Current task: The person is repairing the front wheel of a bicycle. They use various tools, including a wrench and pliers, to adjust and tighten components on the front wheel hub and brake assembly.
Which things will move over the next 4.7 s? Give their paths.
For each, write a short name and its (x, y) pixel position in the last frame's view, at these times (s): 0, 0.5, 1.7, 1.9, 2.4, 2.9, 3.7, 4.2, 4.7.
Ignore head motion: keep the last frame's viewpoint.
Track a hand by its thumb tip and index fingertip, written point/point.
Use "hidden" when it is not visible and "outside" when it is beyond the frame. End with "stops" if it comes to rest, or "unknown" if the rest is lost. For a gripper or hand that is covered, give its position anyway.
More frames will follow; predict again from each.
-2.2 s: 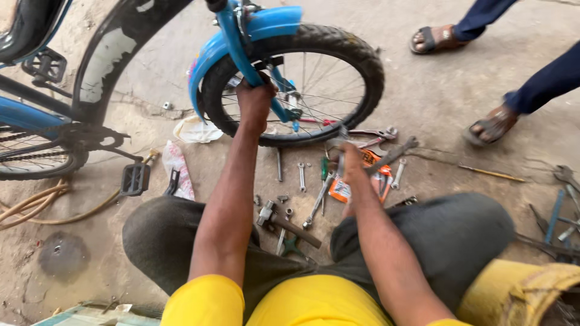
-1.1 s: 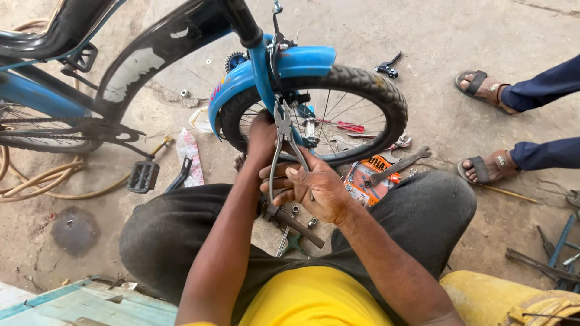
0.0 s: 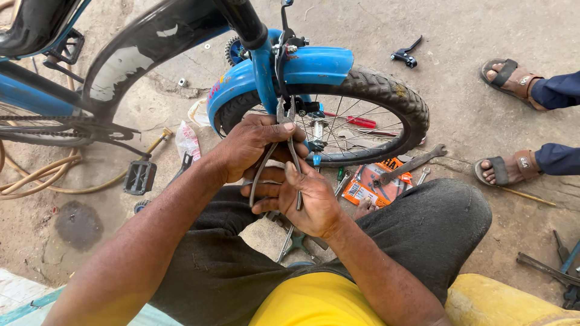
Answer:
blue and black bicycle: (263, 74) (263, 74) (263, 74) (263, 100) (260, 121) (260, 82) (267, 87) stops
steel pliers: (284, 145) (292, 153) (283, 183) (281, 219) (278, 235) stops
small silver wrench: (313, 182) (313, 182) (313, 182) (313, 182) (313, 182) (307, 180) (321, 158) (313, 140) (291, 135)
left hand: (290, 125)/(301, 137) (309, 135)/(317, 137) (281, 130)/(268, 131) (293, 116)/(284, 106) (282, 116)/(279, 108) (306, 103)/(286, 102) (309, 103)/(278, 99) (293, 114)/(284, 96) (293, 116)/(288, 97)
right hand: (292, 162)/(265, 153) (273, 184)/(263, 171) (295, 198)/(293, 196) (302, 219)/(303, 219) (321, 181)/(324, 178) (310, 187)/(316, 184) (328, 146)/(324, 143) (321, 123)/(323, 116) (304, 123)/(303, 126)

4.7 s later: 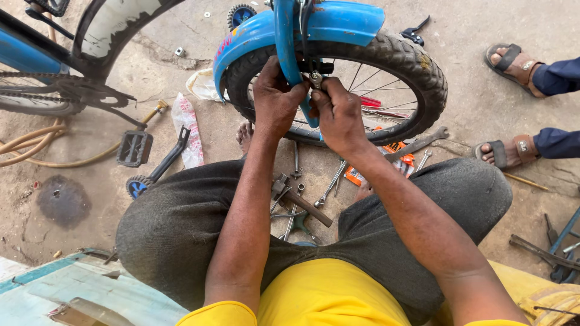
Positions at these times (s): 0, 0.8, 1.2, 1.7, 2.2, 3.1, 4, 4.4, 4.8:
small silver wrench: (320, 87) (322, 84) (323, 83) (357, 132) (360, 118) (369, 96) (354, 111) (325, 79) (315, 79)
left hand: (305, 83)/(301, 62) (305, 80)/(303, 61) (305, 79)/(303, 62) (309, 81)/(309, 59) (310, 76)/(309, 55) (310, 80)/(310, 59) (308, 80)/(306, 60) (314, 82)/(299, 62) (331, 75)/(296, 68)
right hand: (316, 91)/(315, 95) (325, 91)/(319, 81) (324, 94)/(318, 90) (369, 119)/(366, 119) (369, 101)/(367, 104) (373, 92)/(370, 98) (368, 91)/(361, 93) (339, 69)/(343, 66) (330, 67)/(342, 70)

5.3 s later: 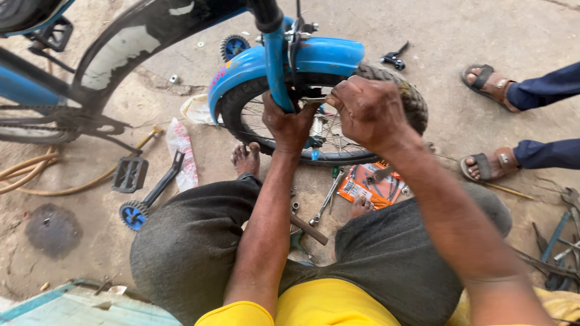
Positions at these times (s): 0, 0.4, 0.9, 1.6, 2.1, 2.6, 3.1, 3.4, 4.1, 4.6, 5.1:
blue and black bicycle: (275, 68) (272, 61) (271, 67) (263, 62) (263, 68) (270, 73) (268, 80) (265, 87) (259, 86) (253, 87) (271, 75)
small silver wrench: (319, 101) (315, 93) (315, 101) (403, 62) (387, 101) (365, 131) (357, 139) (307, 180) (314, 125) (319, 84) (319, 81)
left hand: (321, 97)/(286, 90) (316, 93)/(283, 87) (312, 93)/(283, 89) (294, 94)/(284, 98) (280, 102)/(272, 97) (254, 101)/(267, 98) (265, 108)/(266, 98) (235, 93)/(255, 87) (215, 86)/(243, 81) (238, 93)/(233, 91) (212, 88)/(211, 89)
right hand: (331, 94)/(337, 97) (334, 89)/(339, 92) (327, 96)/(328, 99) (406, 65)/(405, 71) (390, 108)/(388, 114) (368, 139)/(365, 146) (356, 144)/(349, 150) (306, 183)/(299, 190) (309, 111)/(301, 94) (310, 116)/(302, 102) (316, 92)/(311, 103)

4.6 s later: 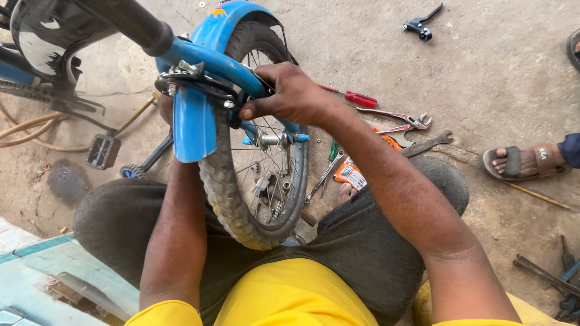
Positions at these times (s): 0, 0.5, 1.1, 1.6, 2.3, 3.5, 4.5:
small silver wrench: (263, 81) (265, 79) (269, 77) (284, 87) (259, 137) (254, 122) (266, 103)
left hand: (196, 81)/(194, 77) (152, 83)/(156, 83) (246, 134)/(256, 117) (233, 127)/(245, 97) (238, 126)/(262, 146) (227, 121)/(247, 102) (230, 125)/(245, 98)
right hand: (243, 123)/(251, 100) (253, 95)/(263, 101) (268, 76)/(267, 95) (283, 97)/(278, 104) (262, 139)/(259, 146) (250, 124)/(254, 110) (240, 129)/(253, 82)

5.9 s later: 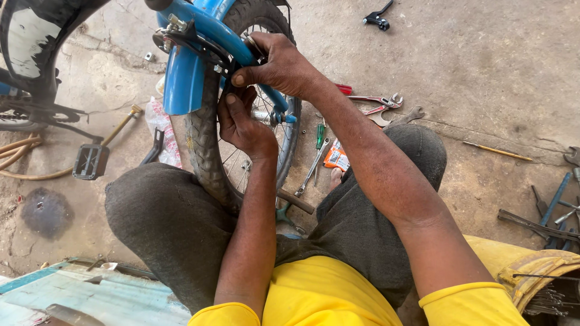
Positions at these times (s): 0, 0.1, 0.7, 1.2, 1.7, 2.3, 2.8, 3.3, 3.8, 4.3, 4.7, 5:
blue and black bicycle: (192, 43) (190, 42) (185, 44) (184, 38) (187, 41) (206, 56) (200, 59) (199, 43) (204, 40) (206, 43) (201, 40) (200, 42)
small silver wrench: (255, 48) (254, 47) (250, 49) (249, 43) (261, 68) (246, 104) (251, 102) (272, 85) (262, 83) (264, 83) (265, 82) (259, 93)
left hand: (229, 98)/(234, 82) (231, 99)/(234, 83) (252, 100)/(244, 89) (246, 98)/(241, 87) (221, 97)/(234, 69) (219, 96)/(243, 74) (217, 98)/(235, 72) (223, 91)/(245, 72) (244, 85)/(259, 74) (232, 85)/(252, 69) stops
right hand: (233, 86)/(242, 59) (232, 85)/(241, 56) (226, 86)/(240, 64) (229, 83)/(240, 47) (238, 67)/(252, 61) (239, 92)/(238, 84) (247, 94)/(244, 86) (252, 80)/(256, 76) (246, 76)/(253, 73) (247, 76)/(257, 74) (245, 77)/(258, 78) (250, 82)/(243, 72)

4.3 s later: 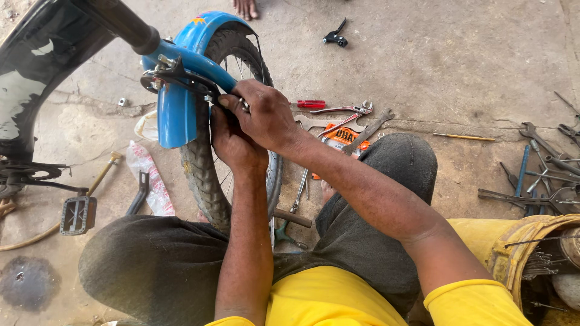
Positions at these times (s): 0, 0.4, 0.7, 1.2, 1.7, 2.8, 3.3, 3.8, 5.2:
small silver wrench: (243, 105) (244, 103) (241, 115) (246, 113) (245, 112) (295, 108) (300, 105) (302, 100) (293, 126)
black brake pad: hidden hidden (218, 104) (218, 102) (226, 109) (256, 110) (271, 109) (260, 108) (265, 109)
left hand: (213, 112)/(229, 94) (213, 111)/(228, 93) (211, 110)/(226, 92) (215, 111)/(223, 92) (222, 122)/(232, 108) (266, 124)/(264, 115) (277, 126)/(276, 117) (272, 124)/(271, 115) (273, 124)/(271, 116)
right hand: (226, 101)/(235, 98) (225, 102)/(237, 101) (231, 106)/(222, 97) (231, 107)/(223, 94) (230, 110)/(225, 98) (271, 119)/(268, 110) (273, 101)/(291, 115) (272, 111)/(276, 108) (300, 114)/(291, 111)

